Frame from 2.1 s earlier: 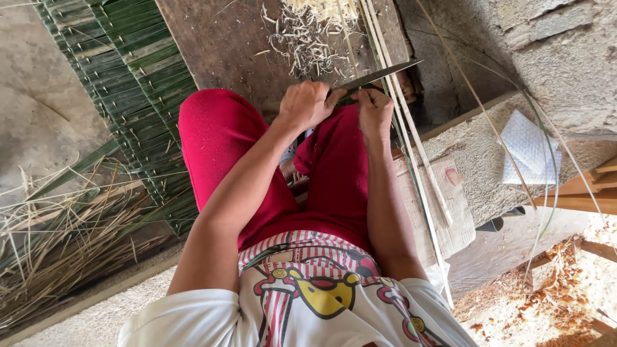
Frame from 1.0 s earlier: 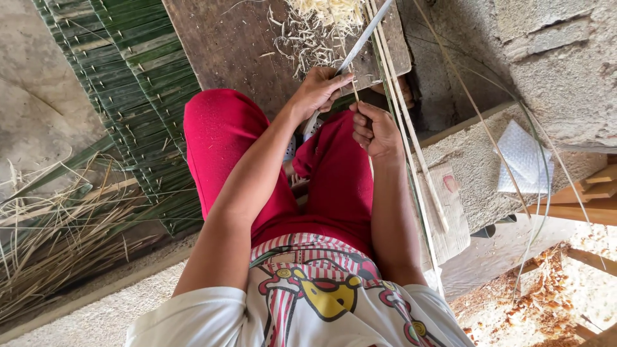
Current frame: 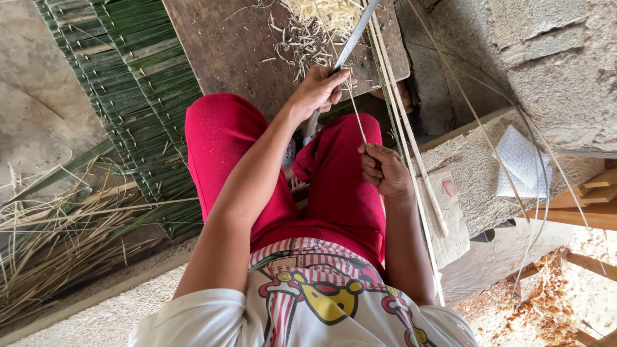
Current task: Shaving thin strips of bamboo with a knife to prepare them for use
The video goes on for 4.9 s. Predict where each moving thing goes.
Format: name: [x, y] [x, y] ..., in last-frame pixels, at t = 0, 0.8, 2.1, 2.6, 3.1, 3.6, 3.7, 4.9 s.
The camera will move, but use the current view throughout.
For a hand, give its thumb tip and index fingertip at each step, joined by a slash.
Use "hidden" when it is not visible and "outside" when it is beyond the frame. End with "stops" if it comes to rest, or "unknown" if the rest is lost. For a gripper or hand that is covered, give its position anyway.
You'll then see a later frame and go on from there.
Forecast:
long knife with wooden handle: [342, 58] [301, 35] [320, 52] [338, 63] [327, 69] [343, 80] [342, 82] [344, 73]
thin bamboo strip: [348, 85] [341, 65] [338, 87] [347, 87] [343, 85] [345, 77] [342, 75] [353, 72]
left hand: [347, 75]/[353, 84] [312, 43]/[315, 47] [332, 68]/[332, 70] [338, 73]/[324, 83] [326, 76]/[310, 89] [340, 90]/[323, 97] [339, 90]/[322, 95] [340, 82]/[317, 93]
right hand: [367, 144]/[361, 151] [376, 147]/[369, 155] [354, 140]/[348, 136] [357, 125]/[351, 127] [347, 99]/[341, 105] [349, 94]/[346, 92] [348, 93]/[345, 92] [356, 82]/[350, 84]

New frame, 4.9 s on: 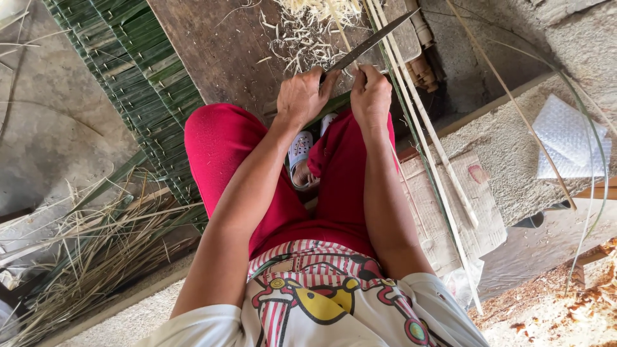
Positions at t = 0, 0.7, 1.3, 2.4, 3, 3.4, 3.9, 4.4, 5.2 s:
long knife with wooden handle: [342, 64] [341, 61] [346, 67] [341, 64] [340, 65] [346, 72] [343, 76] [335, 60] [338, 70]
thin bamboo strip: [354, 60] [350, 68] [354, 72] [353, 71] [352, 73] [355, 67] [351, 64] [352, 73] [354, 73]
left hand: [338, 74]/[316, 88] [333, 70]/[317, 87] [338, 75]/[316, 90] [330, 68]/[313, 87] [330, 68]/[313, 86] [334, 74]/[315, 92] [335, 79]/[315, 95] [326, 67]/[306, 85] [337, 75]/[312, 89]
right hand: [358, 70]/[352, 73] [359, 83]/[351, 83] [364, 90]/[355, 88] [360, 95]/[349, 98] [360, 95]/[349, 98] [363, 90]/[351, 92] [359, 87]/[350, 86] [359, 91]/[349, 93] [363, 90]/[349, 91]

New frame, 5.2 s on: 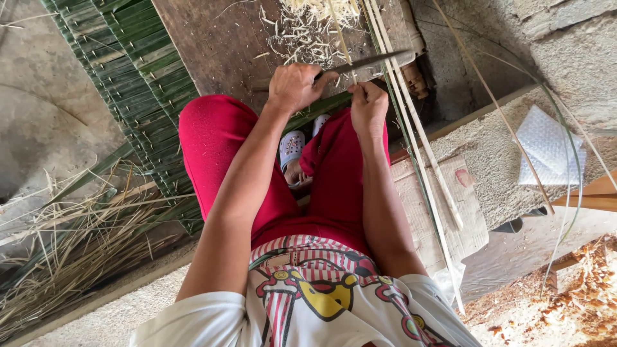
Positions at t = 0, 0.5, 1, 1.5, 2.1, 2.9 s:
long knife with wooden handle: [337, 69] [344, 72] [338, 67] [344, 56] [344, 57] [345, 74]
left hand: [336, 74]/[310, 87] [334, 77]/[308, 88] [332, 73]/[307, 85] [334, 66]/[333, 83] [334, 62]/[336, 63] [340, 78]/[318, 92]
right hand: [360, 91]/[347, 90] [361, 92]/[349, 90] [359, 92]/[347, 91] [350, 91]/[340, 93] [347, 92]/[344, 95] [359, 88]/[350, 93]

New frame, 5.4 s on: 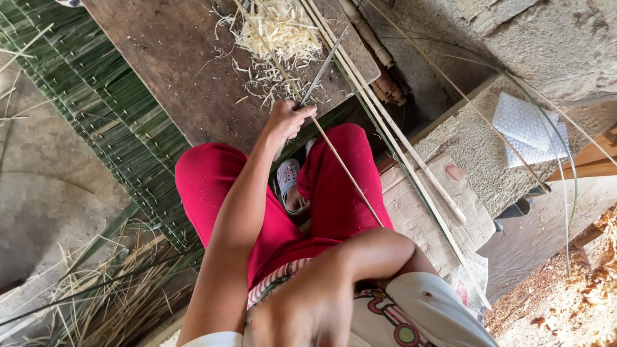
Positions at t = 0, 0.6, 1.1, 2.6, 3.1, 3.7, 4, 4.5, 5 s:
long knife with wooden handle: [308, 93] [306, 95] [307, 91] [306, 92] [323, 107] [322, 107] [312, 93] [302, 87] [310, 94]
thin bamboo strip: [310, 114] [311, 116] [313, 113] [330, 103] [330, 102] [329, 103] [329, 101] [326, 104] [316, 113]
left hand: [314, 111]/[307, 116] [312, 109]/[304, 116] [314, 104]/[305, 114] [307, 98]/[293, 114] [317, 112]/[303, 126] [316, 107]/[301, 126] [308, 98]/[297, 119] [315, 98]/[306, 116] [317, 107]/[312, 119]
right hand: outside/[315, 338] [373, 92]/[370, 80] [329, 129]/[329, 124] [343, 117]/[339, 124] [343, 116]/[338, 124] [343, 118]/[338, 125] [343, 117]/[338, 123] [337, 121]/[330, 124] [312, 118]/[307, 124]

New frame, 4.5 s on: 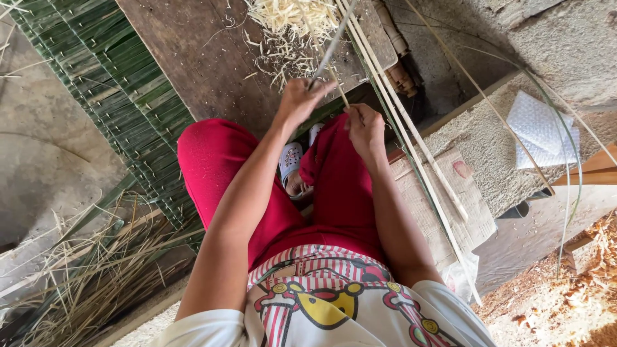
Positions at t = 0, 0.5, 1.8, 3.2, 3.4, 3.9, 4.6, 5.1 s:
long knife with wooden handle: [318, 71] [326, 79] [319, 78] [325, 75] [321, 69] [338, 95] stops
thin bamboo strip: [341, 92] [331, 100] [326, 100] [332, 101] [347, 99] [363, 97] [352, 87] [352, 87]
left hand: [331, 84]/[320, 102] [333, 94]/[326, 106] [330, 87]/[326, 97] [335, 90]/[326, 103] [328, 79]/[327, 96] [335, 102]/[320, 106] stops
right hand: [351, 110]/[343, 113] [325, 105]/[319, 110] [292, 86]/[282, 93] [355, 137]/[341, 139] [364, 135]/[355, 132] [370, 110]/[364, 110] [359, 98]/[358, 105] [357, 98]/[356, 106]

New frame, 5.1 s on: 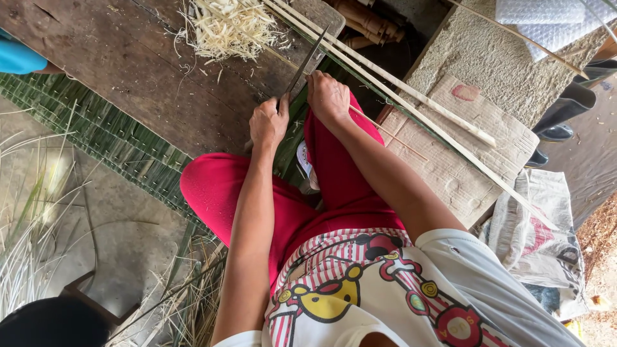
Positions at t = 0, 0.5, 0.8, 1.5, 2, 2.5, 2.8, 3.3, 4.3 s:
long knife with wooden handle: [291, 86] [270, 73] [267, 68] [274, 78] [233, 77] [210, 81] [206, 74] stops
thin bamboo strip: [299, 70] [296, 75] [294, 67] [297, 70] [293, 65] [299, 64] [297, 62] [286, 60] [249, 11]
left hand: [288, 94]/[282, 108] [272, 83]/[266, 99] [265, 80]/[261, 92] [273, 88]/[267, 94] [236, 92]/[227, 91] [222, 96]/[201, 95] [197, 93]/[177, 102] [163, 111]/[169, 112] [178, 54]/[186, 59]
right hand: [307, 78]/[313, 85] [306, 83]/[313, 91] [304, 79]/[311, 86] [303, 78]/[311, 86] [304, 77]/[308, 79] [306, 79]/[307, 76] [305, 82]/[301, 70] [293, 91]/[292, 66] [310, 80]/[303, 56]

